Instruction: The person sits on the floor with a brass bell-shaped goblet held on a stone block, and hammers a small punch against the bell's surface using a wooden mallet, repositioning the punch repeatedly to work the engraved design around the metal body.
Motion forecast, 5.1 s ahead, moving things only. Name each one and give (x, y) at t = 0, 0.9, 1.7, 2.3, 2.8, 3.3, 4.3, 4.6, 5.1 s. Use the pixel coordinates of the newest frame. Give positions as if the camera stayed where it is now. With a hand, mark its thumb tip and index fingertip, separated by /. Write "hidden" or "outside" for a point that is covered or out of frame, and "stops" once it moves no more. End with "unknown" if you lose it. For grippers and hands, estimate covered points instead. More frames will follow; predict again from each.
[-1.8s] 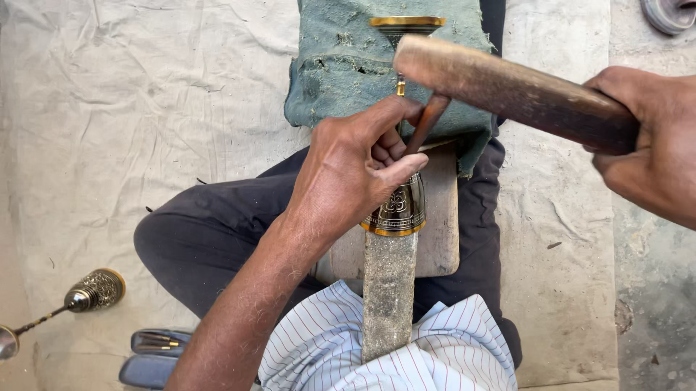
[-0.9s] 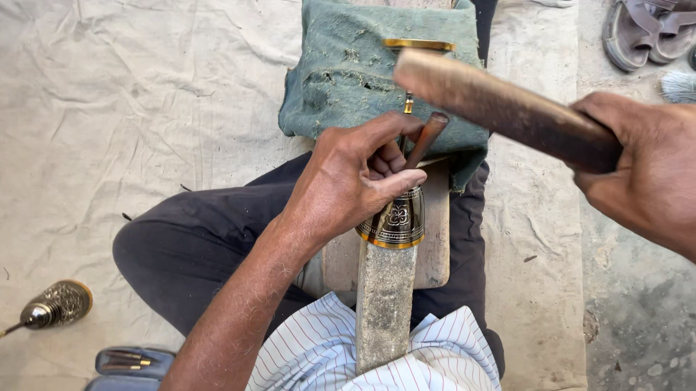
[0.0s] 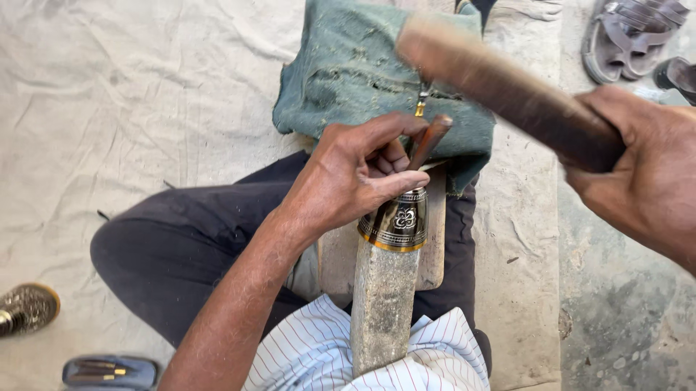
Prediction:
wooden mallet stick: (511, 96) (645, 130) (465, 180) (624, 168) (583, 121) (527, 140) (610, 111) (579, 112) (522, 127)
reddish-brown punch: (428, 142) (419, 141) (357, 198) (451, 135) (469, 142) (465, 143) (463, 143) (469, 141) (464, 144)
left hand: (421, 181)/(427, 127) (413, 182)/(421, 127) (371, 218)/(362, 179) (455, 175)/(451, 135) (461, 176)/(471, 133) (458, 180)/(464, 141) (456, 178)/(461, 138) (460, 177)/(470, 130) (454, 179)/(460, 137)
right hand: (568, 158)/(565, 133) (588, 152)/(597, 128) (439, 252)/(443, 216) (542, 219)/(558, 199) (573, 184)/(568, 158) (574, 178)/(569, 153) (565, 154)/(559, 141) (560, 167)/(558, 138) (563, 168)/(562, 139)

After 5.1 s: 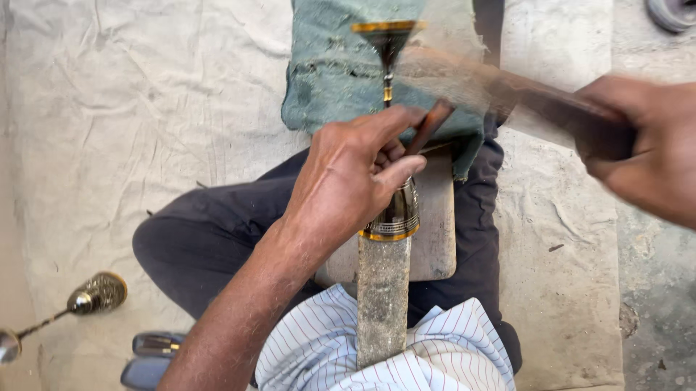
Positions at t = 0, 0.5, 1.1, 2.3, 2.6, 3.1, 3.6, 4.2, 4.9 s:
wooden mallet stick: (522, 100) (510, 85) (586, 57) (562, 95) (672, 40) outside outside (484, 235) (489, 225)
reddish-brown punch: (428, 127) (420, 131) (411, 130) (399, 132) (397, 129) (393, 131) (394, 130) (347, 170) (379, 156)
black and gold engraved goblet: (396, 211) (396, 211) (396, 211) (396, 211) (396, 211) (396, 211) (396, 211) (389, 198) (386, 206)
left hand: (422, 165)/(423, 120) (413, 170)/(415, 121) (409, 167)/(409, 120) (396, 171)/(399, 114) (391, 171)/(396, 113) (391, 172)/(391, 115) (392, 168)/(392, 112) (374, 201)/(343, 162) (377, 182)/(382, 149)
right hand: (573, 143)/(569, 109) (557, 145)/(559, 108) (566, 143)/(557, 117) (596, 143)/(611, 111) (625, 138)/(641, 106) (616, 123)/(634, 76) (652, 130)/(682, 126) (463, 264)/(468, 243) (466, 254)/(471, 232)

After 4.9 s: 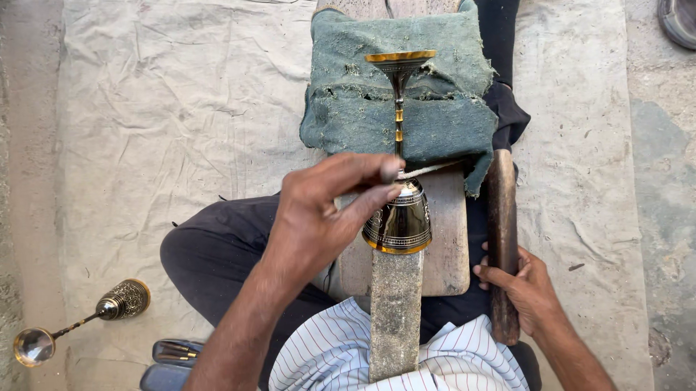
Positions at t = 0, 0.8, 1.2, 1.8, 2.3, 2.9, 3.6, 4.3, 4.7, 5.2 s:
wooden mallet stick: (502, 241) (626, 98) (589, 149) (546, 209) (499, 229) (499, 226) (499, 232) (504, 219) (506, 225) (507, 228)
reddish-brown punch: (390, 172) (398, 153) (401, 154) (394, 181) (320, 235) outside (253, 242) hidden hidden hidden
left hand: (389, 196)/(393, 165) (396, 189)/(401, 133) (397, 192)/(405, 138) (414, 213)/(396, 167) (326, 221)/(323, 210) (241, 240)/(231, 215) (299, 239)/(298, 223) (301, 296)/(298, 279) (260, 289)/(262, 272) (216, 279)/(217, 258)
right hand: (479, 270)/(484, 248) (628, 203)/(648, 178) (675, 183)/outside (512, 246)/(521, 214) (476, 256)/(484, 236) (477, 250)/(481, 237) stops

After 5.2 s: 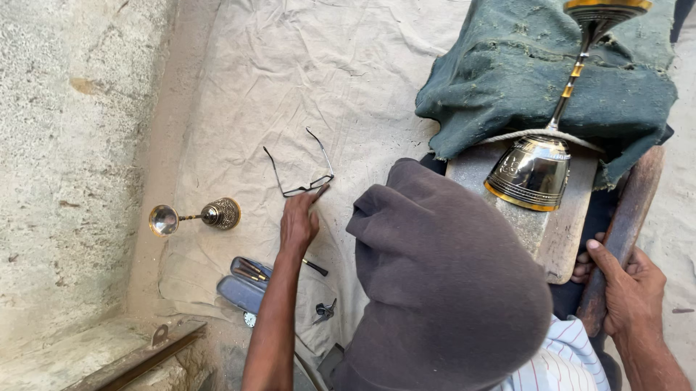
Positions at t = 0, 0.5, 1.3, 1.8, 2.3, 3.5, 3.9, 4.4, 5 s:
wooden mallet stick: (622, 237) (616, 240) (600, 271) (612, 204) (612, 204) outside outside outside (691, 72)
dark steel punch: (319, 194) (339, 184) (414, 146) (484, 149) (482, 138) (554, 117) (569, 122) (557, 120) (551, 117)
left hand: (314, 209)/(320, 191) (315, 243)/(311, 229) (436, 174)/(435, 145) (492, 168)/(495, 144) (500, 157)/(495, 132) (567, 147)/(557, 103) (573, 149)/(570, 106) (567, 150)/(555, 109) (562, 149)/(553, 106)
right hand: (592, 247)/(596, 241) (596, 246)/(598, 239) (584, 293)/(606, 270) (549, 224)/(590, 179) (590, 238)/(595, 215) outside outside outside outside

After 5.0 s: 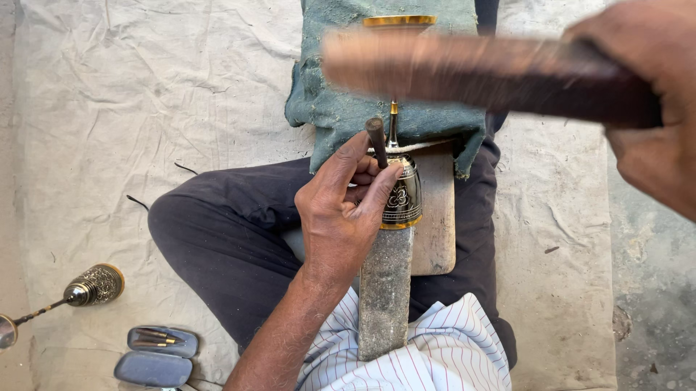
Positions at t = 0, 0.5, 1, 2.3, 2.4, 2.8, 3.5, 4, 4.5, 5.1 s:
wooden mallet stick: (489, 76) (627, 38) (525, 39) (581, 44) (455, 93) (450, 54) (512, 65) (424, 81) (597, 112) hidden
dark steel punch: (378, 143) (376, 143) (370, 148) (370, 147) (369, 150) (370, 149) (363, 161) (373, 157) (332, 159) hidden
left hand: (396, 174)/(377, 133) (395, 173)/(373, 134) (393, 173)/(369, 135) (394, 173)/(370, 136) (391, 170)/(366, 139) (393, 173)/(370, 138) (393, 178)/(370, 161) (399, 177)/(379, 161) (368, 174)/(349, 141) (239, 194)/(215, 173)
right hand: (592, 105)/(567, 76) (562, 79)/(572, 33) (579, 107)/(551, 67) (559, 102)/(551, 61) (568, 112)/(551, 78) (592, 120)/(568, 88) (572, 98)/(580, 38) (560, 118)/(545, 73) (537, 178)/(556, 145) (416, 244)/(440, 192)

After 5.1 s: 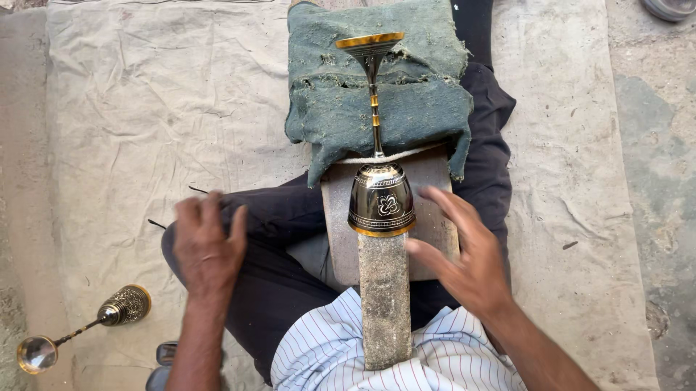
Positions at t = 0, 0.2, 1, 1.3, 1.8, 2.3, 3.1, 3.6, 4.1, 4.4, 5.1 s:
wooden mallet stick: hidden hidden (491, 255) (544, 236) (536, 226) (530, 204) (577, 259) (548, 235) (610, 172) (513, 118) (479, 113)
dark steel punch: hidden hidden (427, 146) (460, 153) (481, 166) (472, 154) (469, 166) (464, 169) (443, 142) (424, 138) (369, 161)
black and gold engraved goblet: (382, 199) (377, 199) (405, 200) stops
left hand: (242, 213)/(218, 194) (189, 235)/(169, 225) (420, 183)/(431, 144) (434, 182)/(460, 144) (457, 160)/(479, 152) (421, 162)/(464, 142) (442, 181)/(484, 156) (430, 182)/(477, 152) (424, 170)/(445, 129) (415, 172)/(421, 125) (392, 180)/(370, 154)
right hand: (410, 250)/(431, 197) (366, 209)/(372, 174) (483, 295)/(504, 256) (504, 279)/(520, 248) (481, 268)/(495, 255) (523, 248)/(534, 238) (502, 283)/(513, 278) (498, 267)/(523, 248) (550, 200)/(586, 167) (583, 168)/(572, 135) (572, 118)/(540, 76)

